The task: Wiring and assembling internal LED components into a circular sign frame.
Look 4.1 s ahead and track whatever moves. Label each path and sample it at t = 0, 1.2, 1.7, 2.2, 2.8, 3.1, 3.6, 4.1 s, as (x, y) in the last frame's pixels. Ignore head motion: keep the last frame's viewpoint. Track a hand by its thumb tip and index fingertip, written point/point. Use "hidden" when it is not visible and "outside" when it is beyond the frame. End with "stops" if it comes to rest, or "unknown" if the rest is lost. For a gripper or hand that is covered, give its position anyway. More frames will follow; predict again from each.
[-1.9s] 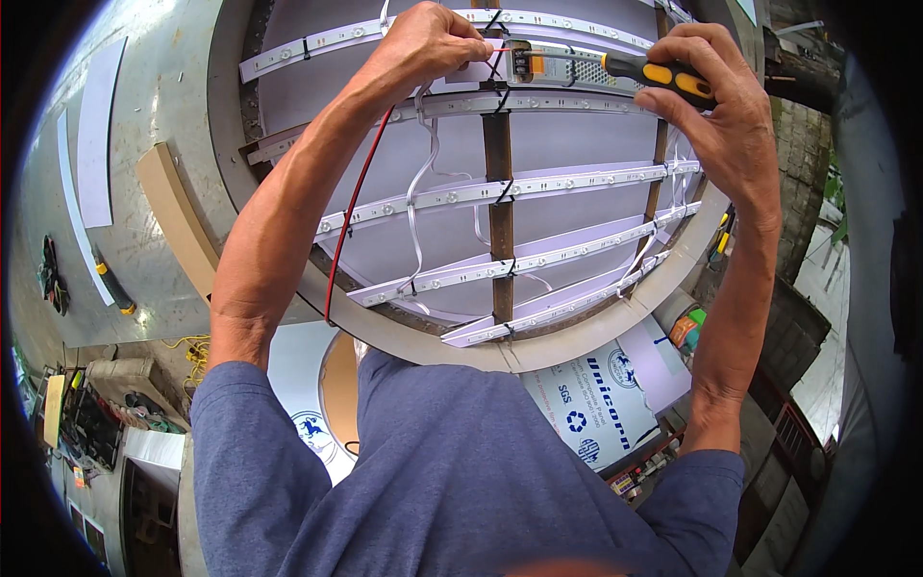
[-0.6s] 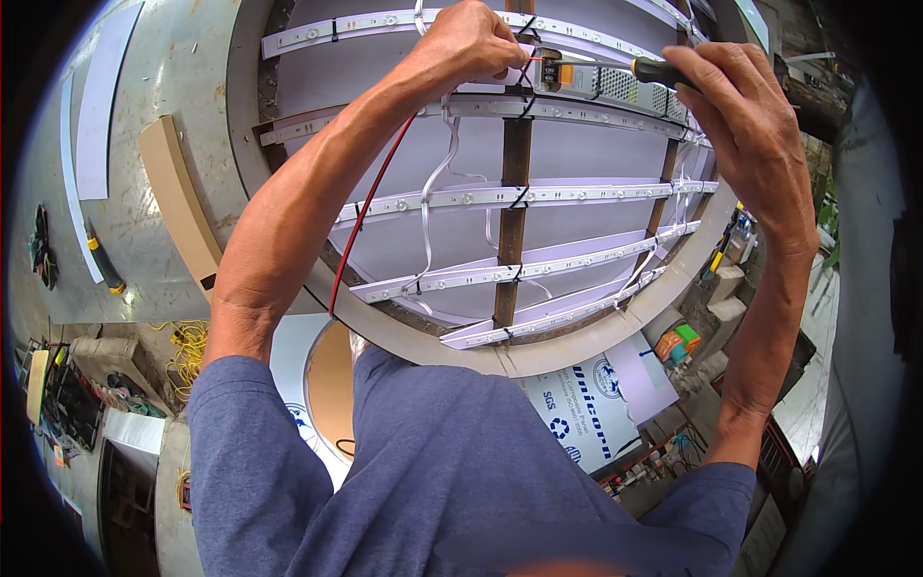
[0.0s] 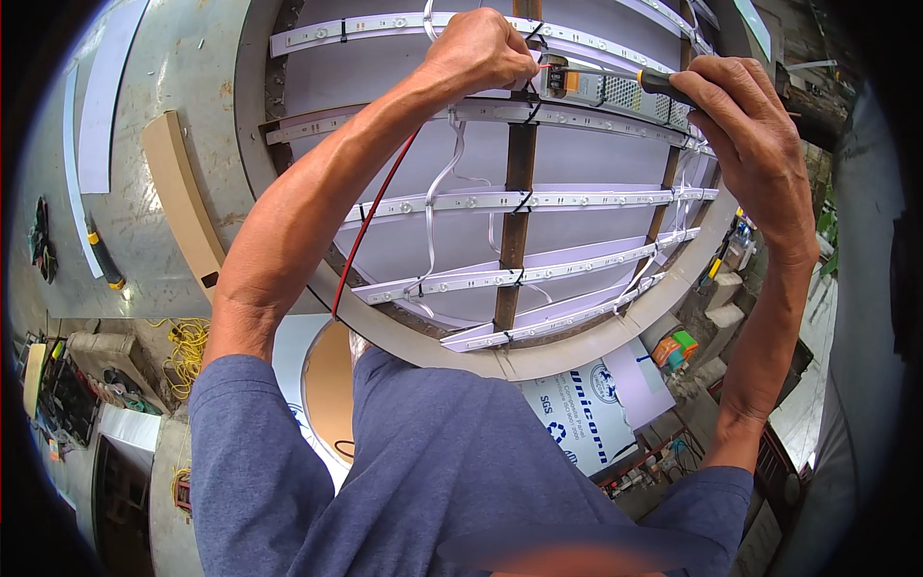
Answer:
right hand: (700, 110)/(681, 80) (700, 102)/(679, 68) (700, 96)/(678, 63) (702, 89)/(680, 56) (706, 95)/(666, 60) (705, 97)/(670, 62) (699, 106)/(684, 64) (699, 98)/(681, 61)

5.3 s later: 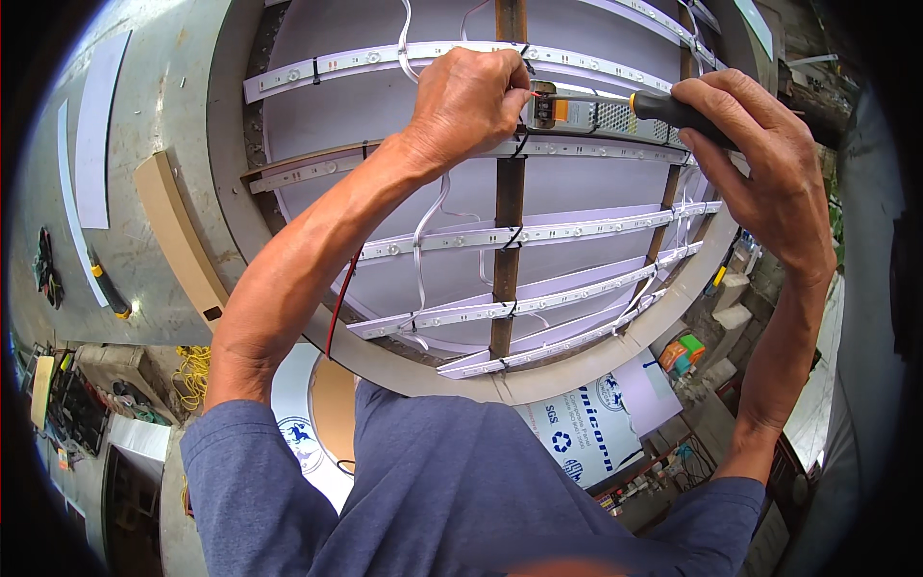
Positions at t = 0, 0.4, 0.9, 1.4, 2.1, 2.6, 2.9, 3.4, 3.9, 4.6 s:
red and black power cable: (355, 263) (354, 265) (356, 263) (360, 260) (369, 247) (370, 245) (372, 242) (375, 234) stops
right hand: (696, 129)/(684, 94) (694, 132)/(684, 97) (694, 131)/(685, 95) (694, 145)/(680, 99) (703, 154)/(678, 110) (675, 141)/(683, 92) (669, 132)/(686, 79) (680, 111)/(700, 90) (670, 112)/(707, 70) (654, 115)/(697, 84)

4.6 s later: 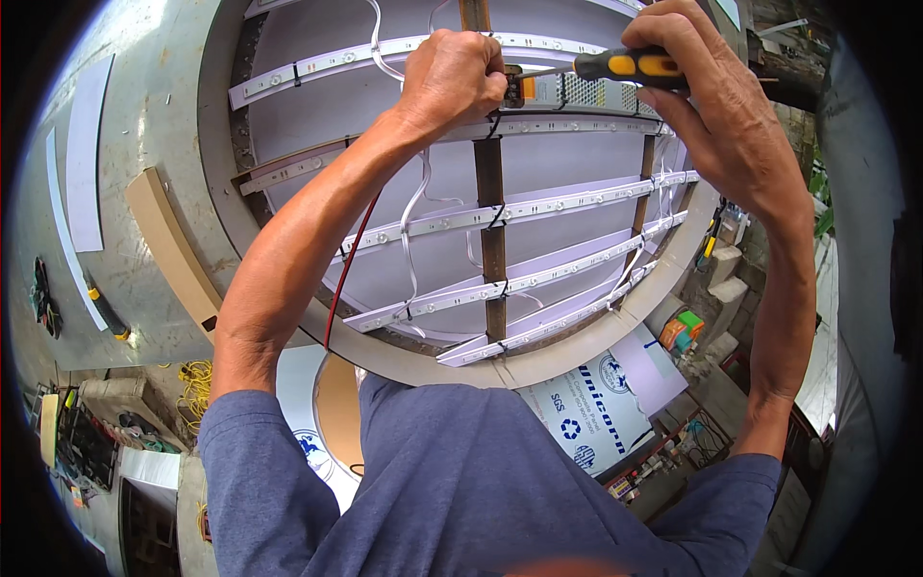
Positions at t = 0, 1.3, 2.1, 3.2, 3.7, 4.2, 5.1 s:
left hand: (489, 74)/(493, 69) (510, 104)/(510, 73) (515, 100)/(513, 71) (514, 100)/(511, 72) (514, 97)/(513, 72) (515, 97)/(512, 71) (511, 105)/(514, 71)
right hand: (611, 74)/(648, 42) (636, 89)/(652, 73) (643, 96)/(654, 76) (643, 96)/(662, 94) (640, 96)/(662, 92) stops

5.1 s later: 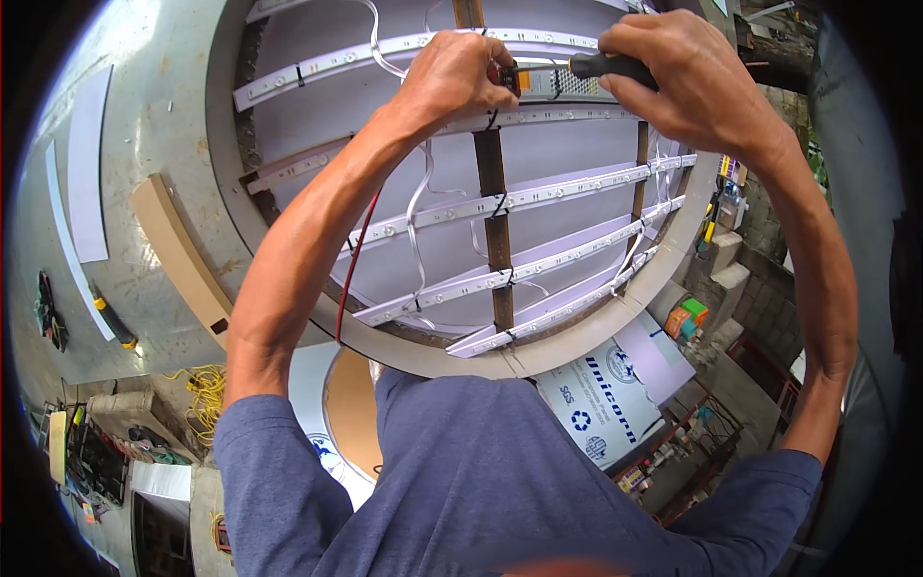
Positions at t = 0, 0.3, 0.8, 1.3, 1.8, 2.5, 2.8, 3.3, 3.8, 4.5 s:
black and yellow screwdriver: (587, 65) (662, 38) (633, 159) (600, 131) (534, 99) (522, 97) (534, 87) (556, 94) (551, 90) (627, 123)
red and black power cable: (365, 224) (369, 212) (363, 217) (376, 202) (381, 201) (382, 198) stops
left hand: (505, 96)/(506, 63) (468, 89)/(498, 53) (460, 76)/(476, 75) (475, 70)/(479, 67) (484, 78)/(481, 70) (483, 82)/(479, 77) (500, 94)/(500, 80) (501, 97)/(500, 79) (500, 103)/(498, 84) (474, 86)/(467, 82)
right hand: (632, 79)/(645, 67) (709, 83)/(698, 66) (647, 202)/(608, 169) (559, 149)/(570, 153) (514, 102)/(527, 89) (511, 103)/(524, 89) (511, 94)/(531, 84) (528, 98)/(534, 86) (519, 93)/(526, 100) (647, 152)/(646, 127)

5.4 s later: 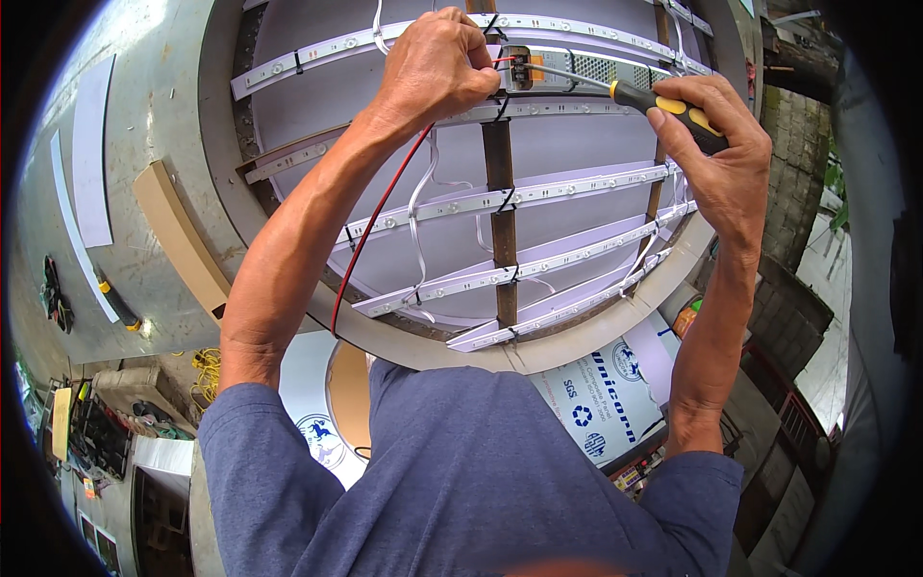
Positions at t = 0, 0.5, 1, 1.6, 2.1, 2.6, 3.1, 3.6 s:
black and yellow screwdriver: (626, 94) (622, 95) (617, 74) (607, 59) (610, 59) (613, 60) (613, 59) (604, 66)
red and black power cable: (384, 198) (383, 197) (384, 198) (381, 206) (382, 210) (382, 213) (380, 215) (376, 223)
left hand: (484, 74)/(478, 70) (481, 75)/(474, 70) (484, 77)/(476, 72) (489, 76)/(479, 69) (489, 77)/(481, 69) (490, 73)/(484, 66) (496, 65)/(495, 57) (494, 64)/(499, 59)
right hand: (657, 115)/(659, 90) (656, 119)/(657, 93) (649, 95)/(652, 68) (668, 78)/(615, 44) (678, 77)/(634, 39) (681, 81)/(638, 41) (682, 82)/(640, 41) (692, 96)/(636, 58)

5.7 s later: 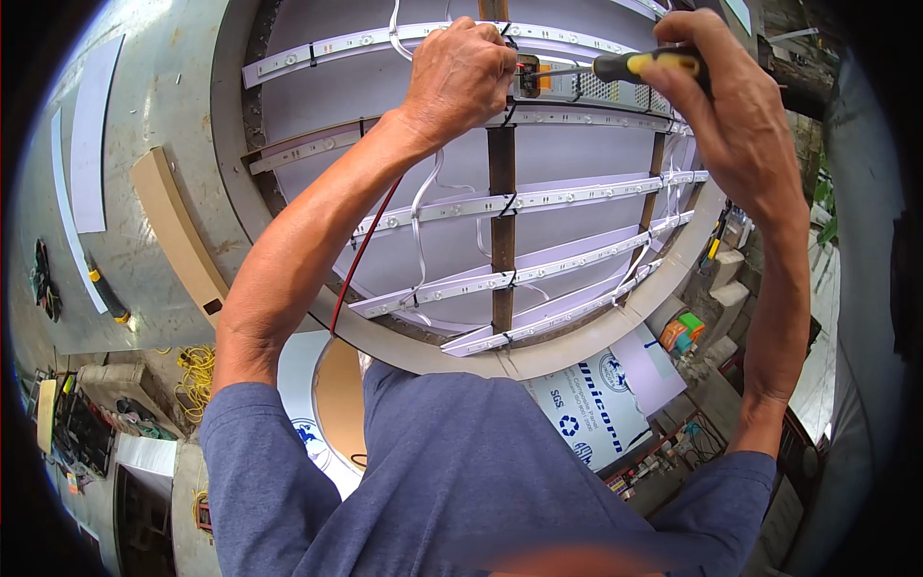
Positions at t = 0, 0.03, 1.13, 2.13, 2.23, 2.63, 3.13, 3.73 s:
red and black power cable: (378, 215) (379, 216) (378, 218) (365, 230) stops
left hand: (507, 72)/(508, 69) (507, 72)/(508, 68) (509, 72)/(508, 68) (520, 100)/(536, 49) (524, 103)/(536, 46) (526, 103)/(525, 52) (527, 102)/(525, 55) (527, 99)/(520, 58)
right hand: (652, 87)/(672, 52) (654, 85)/(674, 50) (651, 96)/(655, 64) (651, 96)/(645, 65) (647, 97)/(645, 69) (642, 95)/(645, 73) (637, 88)/(642, 66) (630, 76)/(654, 71)

